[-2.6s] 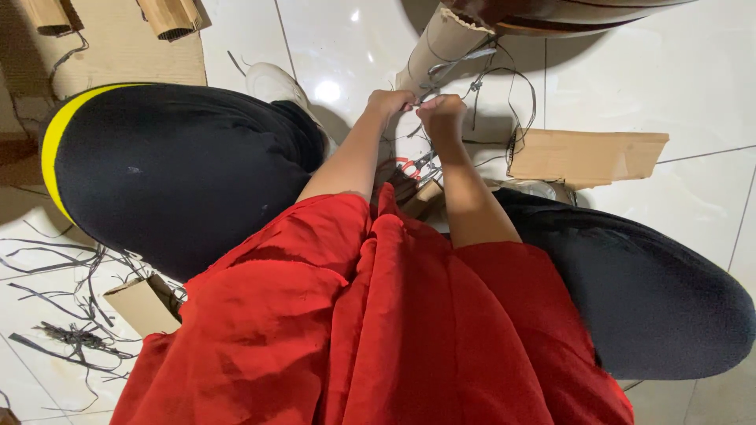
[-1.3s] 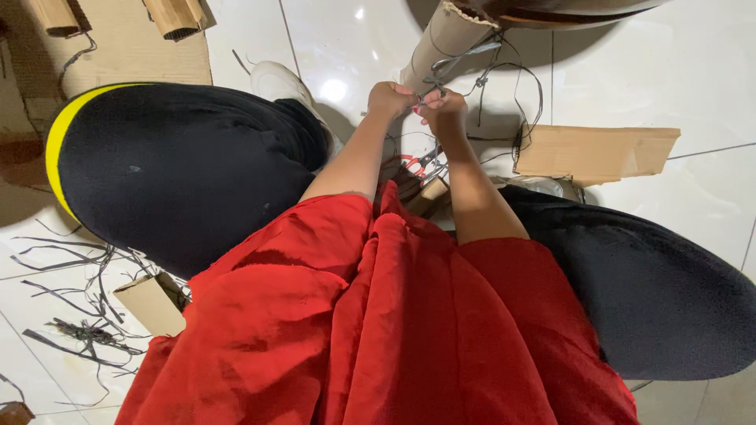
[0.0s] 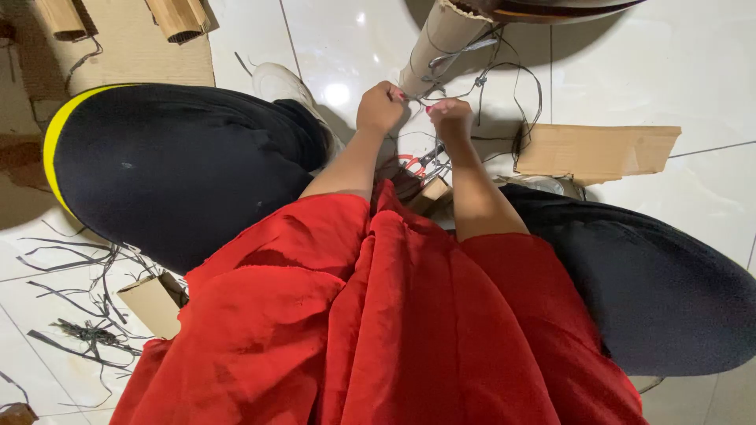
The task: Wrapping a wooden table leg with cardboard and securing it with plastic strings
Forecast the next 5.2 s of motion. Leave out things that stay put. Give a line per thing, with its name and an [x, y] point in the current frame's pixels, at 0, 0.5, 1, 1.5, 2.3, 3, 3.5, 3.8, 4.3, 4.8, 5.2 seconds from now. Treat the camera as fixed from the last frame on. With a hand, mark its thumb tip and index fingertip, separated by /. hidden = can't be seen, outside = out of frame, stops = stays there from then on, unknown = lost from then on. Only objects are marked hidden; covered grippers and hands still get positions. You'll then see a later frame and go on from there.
round wooden table: [555, 8] [555, 8] [555, 8] outside outside outside outside outside outside outside outside
left hand: [397, 98]/[400, 100] [395, 97]/[402, 98] [368, 55]/[379, 65] [429, 48]/[431, 10] outside outside outside outside outside outside outside
right hand: [433, 111]/[432, 109] [444, 98]/[448, 101] [492, 67]/[483, 62] outside [629, 65]/[594, 106] outside outside outside outside outside/[517, 8] outside/[517, 13]

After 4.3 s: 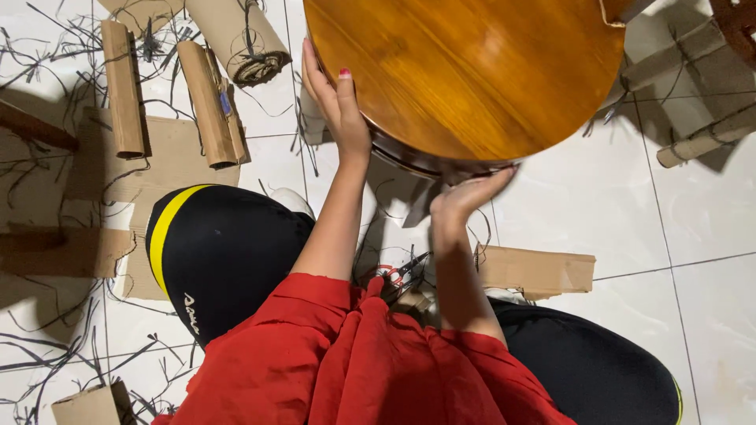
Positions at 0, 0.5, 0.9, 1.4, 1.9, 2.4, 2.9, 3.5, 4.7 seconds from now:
round wooden table: [464, 59] [450, 65] [454, 80] [451, 81] [455, 64] [465, 73] [473, 87] [533, 54] [532, 148]
left hand: [344, 75]/[308, 42] [351, 79]/[298, 52] [356, 79]/[301, 53] [363, 85]/[308, 58] [379, 105]/[317, 56] [381, 106]/[329, 55] [367, 104]/[334, 54] [401, 159]/[392, 149] [204, 296]/[222, 266]
right hand: [515, 171]/[504, 145] [467, 161]/[444, 177] [473, 162]/[444, 179] [547, 118]/[517, 102] [547, 136]/[518, 119] [551, 163]/[529, 139] [511, 203]/[505, 183] [380, 248]/[380, 251] [203, 289]/[195, 267]

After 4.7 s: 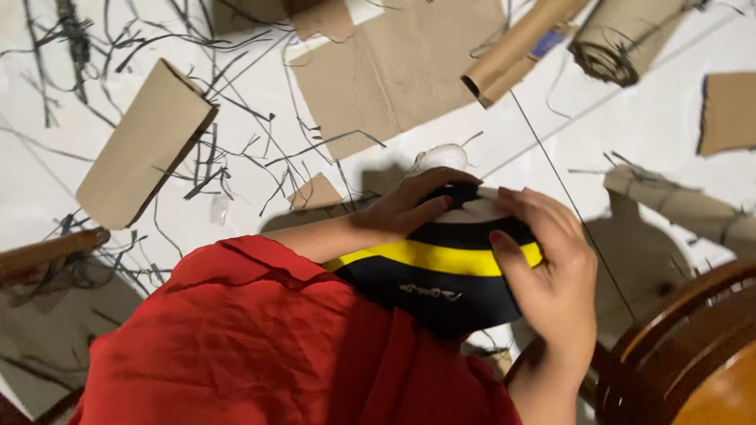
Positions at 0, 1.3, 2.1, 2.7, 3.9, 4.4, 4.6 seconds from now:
folded cardboard sleeve with blue label: [523, 50] [523, 50] [523, 50] [523, 50] [523, 50] [523, 50] [574, 74]
plain folded cardboard sleeve: outside outside outside [457, 58] hidden [491, 199] [567, 231]
dark plastic string: hidden hidden hidden hidden [634, 176] [532, 182] hidden
long grey plastic string: hidden outside outside outside outside [445, 90] [459, 66]
left hand: [448, 198]/[476, 182] [431, 80]/[424, 61] [412, 116]/[409, 107] [468, 110]/[429, 96] [601, 184]/[572, 209] [515, 170]/[524, 160] [516, 150]/[525, 144]
right hand: [489, 236]/[501, 207] [533, 251]/[531, 224] [532, 236]/[527, 212] [541, 225]/[536, 204] [527, 212]/[561, 202] [504, 237]/[515, 222] [519, 255]/[522, 243]

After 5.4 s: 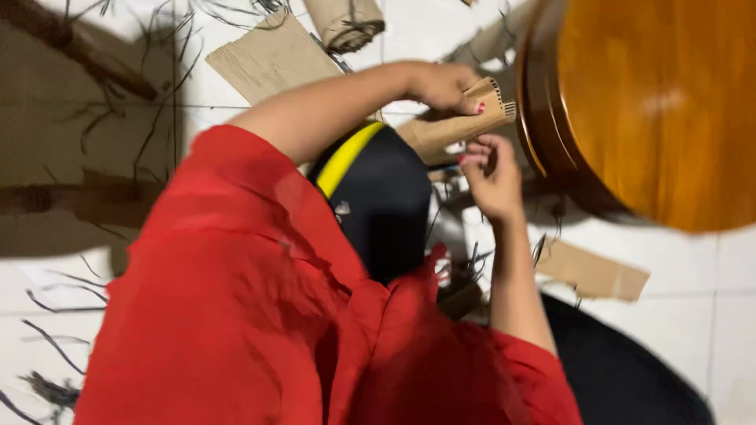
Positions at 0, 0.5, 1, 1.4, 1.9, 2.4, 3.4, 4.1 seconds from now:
folded cardboard sleeve with blue label: [455, 124] [606, 204] [553, 186] [523, 191] [529, 196] [543, 183] [516, 151] [502, 153]
dark plastic string: hidden hidden hidden hidden hidden hidden [437, 167] [502, 176]
left hand: [471, 114]/[469, 117] [569, 171]/[589, 150] [494, 174]/[523, 150] [520, 183]/[501, 160] [495, 131]/[474, 152] [525, 139]/[513, 156] [455, 140]/[452, 128] [478, 124]/[475, 108]
right hand: [468, 165]/[481, 141] [554, 178]/[614, 139] [526, 196]/[550, 161] [477, 202]/[518, 182] [521, 190]/[533, 201] [568, 181]/[564, 186] [443, 185]/[440, 183] [527, 176]/[521, 177]

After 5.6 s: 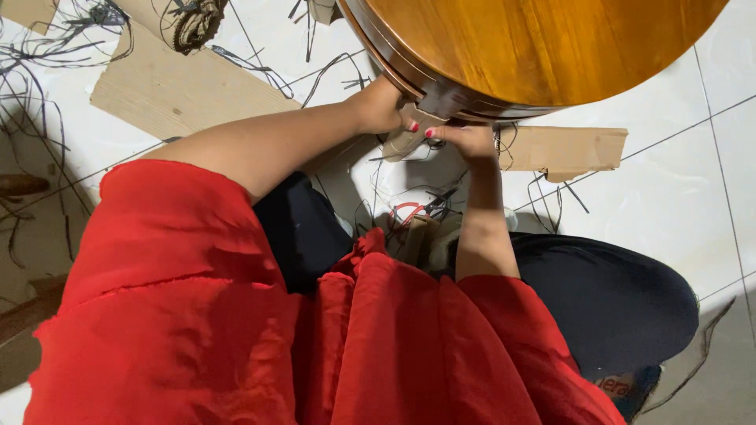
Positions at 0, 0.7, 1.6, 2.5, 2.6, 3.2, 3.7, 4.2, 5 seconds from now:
folded cardboard sleeve with blue label: [410, 132] [411, 133] [430, 143] [437, 128] stops
dark plastic string: hidden hidden [404, 147] [412, 158] [413, 151] [430, 143] [443, 136] [431, 132] [431, 140]
left hand: [408, 128]/[415, 99] [416, 124]/[415, 84] [390, 139]/[392, 140] [397, 195]/[401, 190] [405, 156]/[400, 155] [433, 131]/[428, 131] [426, 141]/[428, 135] [427, 147]/[426, 144] [427, 148]/[423, 145]
right hand: [433, 134]/[437, 114] [425, 120]/[446, 136] [425, 126]/[432, 122] [417, 145]/[420, 159] [422, 147]/[427, 162] [415, 165]/[417, 173] [438, 140]/[443, 134] [433, 132]/[431, 132] [436, 129]/[430, 140]

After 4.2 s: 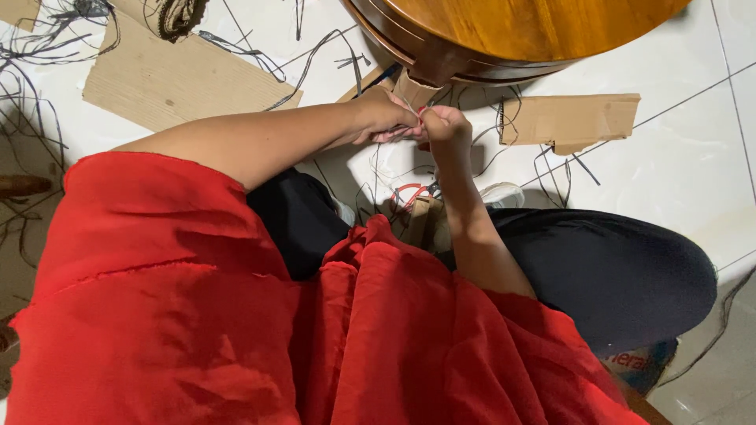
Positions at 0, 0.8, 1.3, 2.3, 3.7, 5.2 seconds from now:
dark plastic string: [422, 113] [422, 122] [427, 118] [418, 121] [419, 113] [400, 104]
left hand: [419, 130]/[417, 126] [418, 130]/[414, 127] [414, 134]/[415, 131] [386, 125]/[393, 134] [404, 110]/[407, 112] [402, 102]/[400, 99]
right hand: [424, 114]/[423, 114] [426, 110]/[421, 122] [461, 112]/[443, 113] [455, 92]/[463, 108] [425, 130]/[420, 139] [416, 109]/[409, 96]

